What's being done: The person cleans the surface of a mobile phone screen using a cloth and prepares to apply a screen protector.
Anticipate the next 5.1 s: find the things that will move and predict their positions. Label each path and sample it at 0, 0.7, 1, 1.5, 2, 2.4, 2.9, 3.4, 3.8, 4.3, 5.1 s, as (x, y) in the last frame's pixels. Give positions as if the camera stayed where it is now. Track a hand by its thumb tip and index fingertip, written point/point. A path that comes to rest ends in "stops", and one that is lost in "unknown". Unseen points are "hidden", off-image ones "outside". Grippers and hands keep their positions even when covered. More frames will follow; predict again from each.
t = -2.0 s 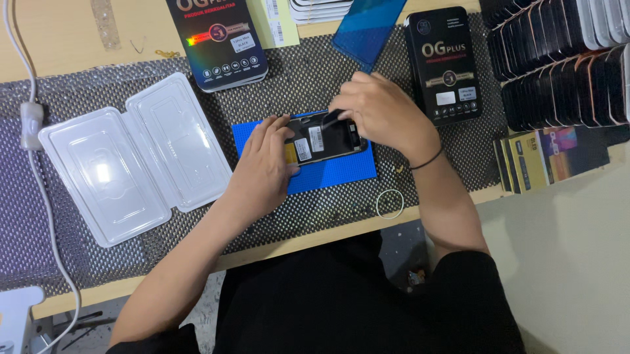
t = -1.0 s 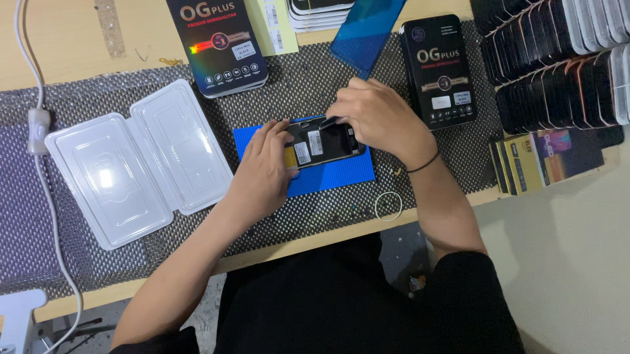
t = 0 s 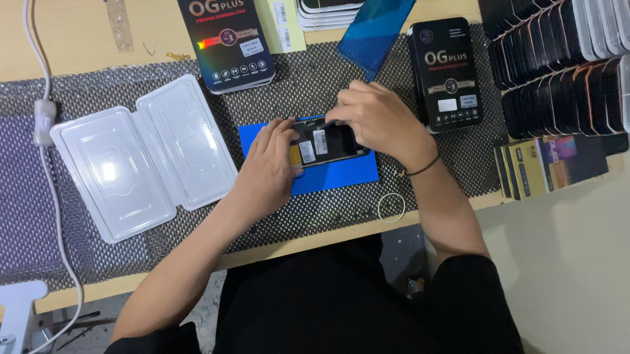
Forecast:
black felt-edged squeegee: (328, 123) (333, 121) (339, 126) (340, 125) (319, 136) (312, 132) (309, 137) (298, 131) (295, 139) (293, 139) (290, 141)
left hand: (298, 171)/(295, 138) (298, 172)/(294, 138) (298, 172)/(295, 139) (298, 172)/(294, 139) (299, 171)/(293, 132) (298, 170)/(292, 133) (297, 171)/(292, 134) (297, 171)/(291, 129) (295, 172)/(280, 125) stops
right hand: (344, 113)/(334, 124) (341, 114)/(338, 122) (348, 117)/(346, 125) (345, 113)/(342, 126) (327, 130)/(330, 139) (321, 127)/(326, 137) (322, 132)/(326, 146) (321, 125)/(316, 138) (326, 130)/(314, 145) (324, 127)/(308, 142) (318, 131)/(306, 146)

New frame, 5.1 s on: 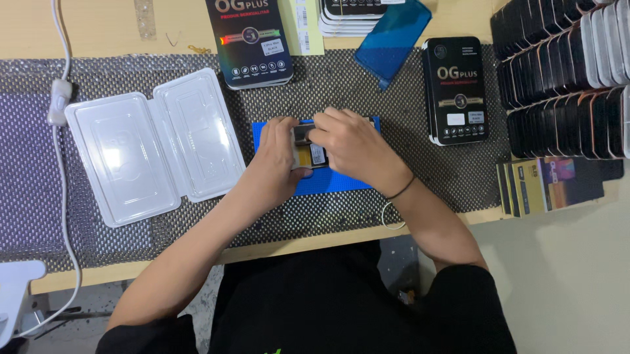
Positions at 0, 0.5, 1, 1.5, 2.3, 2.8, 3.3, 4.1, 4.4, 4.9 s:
black felt-edged squeegee: (305, 141) (305, 140) (305, 130) (307, 127) (321, 136) (324, 129) (322, 128) (327, 125) (327, 123) (317, 128)
right hand: (333, 133)/(320, 146) (336, 136)/(321, 148) (332, 132)/(320, 140) (330, 127)/(327, 140) (335, 136)/(336, 145) (327, 136)/(336, 134) (322, 133)/(332, 137) (326, 126)/(336, 133) (325, 124)/(336, 133) (315, 126)/(326, 138)

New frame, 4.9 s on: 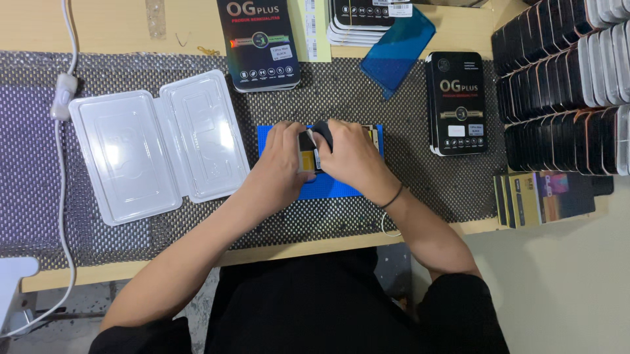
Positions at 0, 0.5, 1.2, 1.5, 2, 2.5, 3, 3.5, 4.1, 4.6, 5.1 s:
phone screen assembly: (327, 149) (328, 149) (328, 150) (328, 150) (331, 150) (340, 150) stops
black felt-edged squeegee: (322, 133) (323, 130) (315, 132) (317, 136) (329, 135) (385, 113) (360, 132) (351, 130) (347, 132) (336, 142) (334, 139)
right hand: (319, 131)/(330, 143) (325, 130)/(334, 141) (310, 132)/(325, 143) (313, 136)/(326, 146) (322, 136)/(328, 148) (366, 114)/(381, 100) (346, 137)/(353, 132) (336, 133)/(347, 129) (337, 133)/(344, 130) (329, 136)/(334, 142) (328, 131)/(334, 139)

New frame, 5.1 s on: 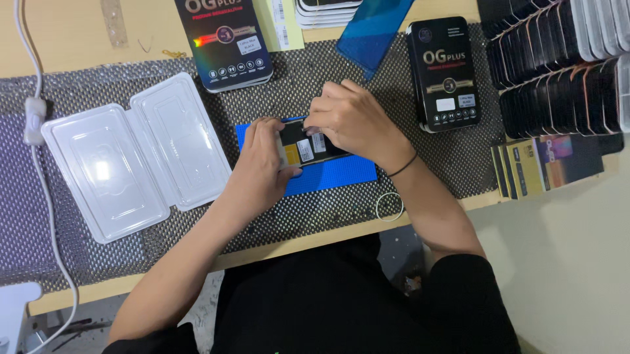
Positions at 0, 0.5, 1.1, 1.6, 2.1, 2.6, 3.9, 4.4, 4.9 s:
phone screen assembly: (320, 140) (320, 138) (326, 140) (322, 107) (320, 109) (331, 88) (294, 145) (284, 145) (290, 145)
black felt-edged squeegee: (313, 130) (366, 86) (381, 89) stops
hinged OG Plus box with white interior: (137, 157) (137, 157) (137, 157) (137, 157) (148, 170) (197, 160) (265, 184) stops
left hand: (296, 172)/(281, 129) (298, 170)/(284, 130) (295, 168)/(291, 128) (210, 100)/(178, 74) (173, 107)/(153, 100) (160, 76)/(157, 82) (254, 126)/(250, 113) (217, 102)/(213, 68) (242, 125)/(238, 119)
right hand: (306, 122)/(313, 129) (359, 89)/(361, 74) (327, 137)/(327, 117) (330, 107)/(323, 80) (329, 108)/(324, 82) (346, 84)/(337, 60) (315, 160)/(288, 144) (312, 158)/(302, 141) (315, 155)/(308, 140)

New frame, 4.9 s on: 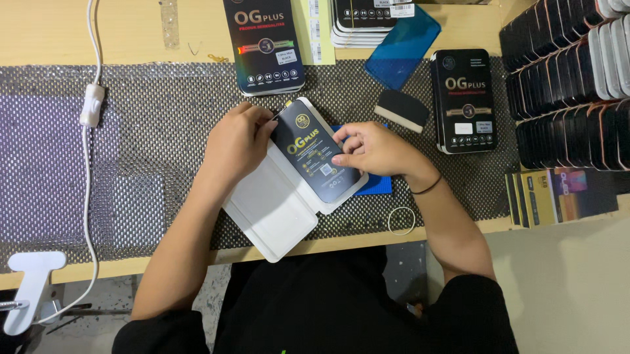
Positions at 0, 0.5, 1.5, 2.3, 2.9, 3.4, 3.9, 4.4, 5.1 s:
phone screen assembly: (315, 150) (315, 153) (319, 154) (325, 158) (321, 159) stops
translucent blue plastic sleeve: (403, 47) (403, 47) (403, 47) (403, 47) (403, 47) (403, 47) (403, 47) (396, 59) (324, 103)
left hand: (273, 128)/(270, 122) (277, 133)/(273, 124) (278, 136)/(275, 127) (309, 205)/(313, 122) (310, 206)/(310, 130) (315, 201)/(308, 129) (277, 139)/(245, 131) (280, 136)/(250, 126) (286, 120)/(270, 90)
right hand: (337, 162)/(332, 148) (340, 164)/(334, 149) (340, 168)/(339, 148) (337, 166)/(339, 150) (332, 169)/(340, 155) (334, 172)/(341, 151) (360, 100)/(368, 87) (369, 84)/(375, 77) (394, 85)/(369, 93)

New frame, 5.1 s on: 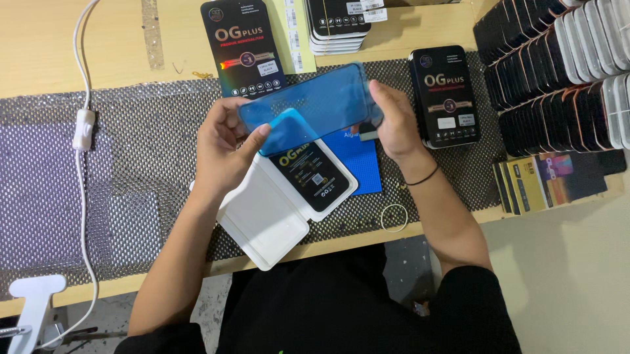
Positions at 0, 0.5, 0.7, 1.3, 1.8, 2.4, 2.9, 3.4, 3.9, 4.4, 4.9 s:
phone screen assembly: (306, 165) (306, 165) (306, 165) (306, 165) (306, 165) (306, 165) (306, 165) (305, 162) (325, 154) hidden hidden
hinged OG Plus box with white interior: (281, 191) (281, 191) (281, 191) (281, 191) (281, 191) (281, 191) (281, 191) (278, 187) (311, 155) (325, 154) (323, 154)
translucent blue plastic sleeve: (305, 108) (300, 117) (301, 125) (329, 169) (300, 165) (303, 163) (304, 161) (305, 162) (325, 154) hidden hidden
left hand: (270, 127)/(253, 101) (249, 112)/(252, 106) (253, 116)/(248, 96) (250, 114)/(276, 116) (267, 149)/(264, 128) (260, 144)/(255, 138) (249, 136)/(234, 139) (206, 103)/(219, 134) (236, 120)/(250, 109) (323, 176)/(323, 142) (329, 179)/(321, 143)
right hand: (370, 86)/(348, 96) (363, 103)/(354, 102) (372, 116)/(348, 85) (332, 130)/(325, 108) (295, 134)/(288, 105) (300, 150)/(299, 133) (302, 149)/(298, 131) (317, 132)/(306, 124) (357, 92)/(338, 85) (330, 113)/(321, 92) (324, 117)/(322, 93)

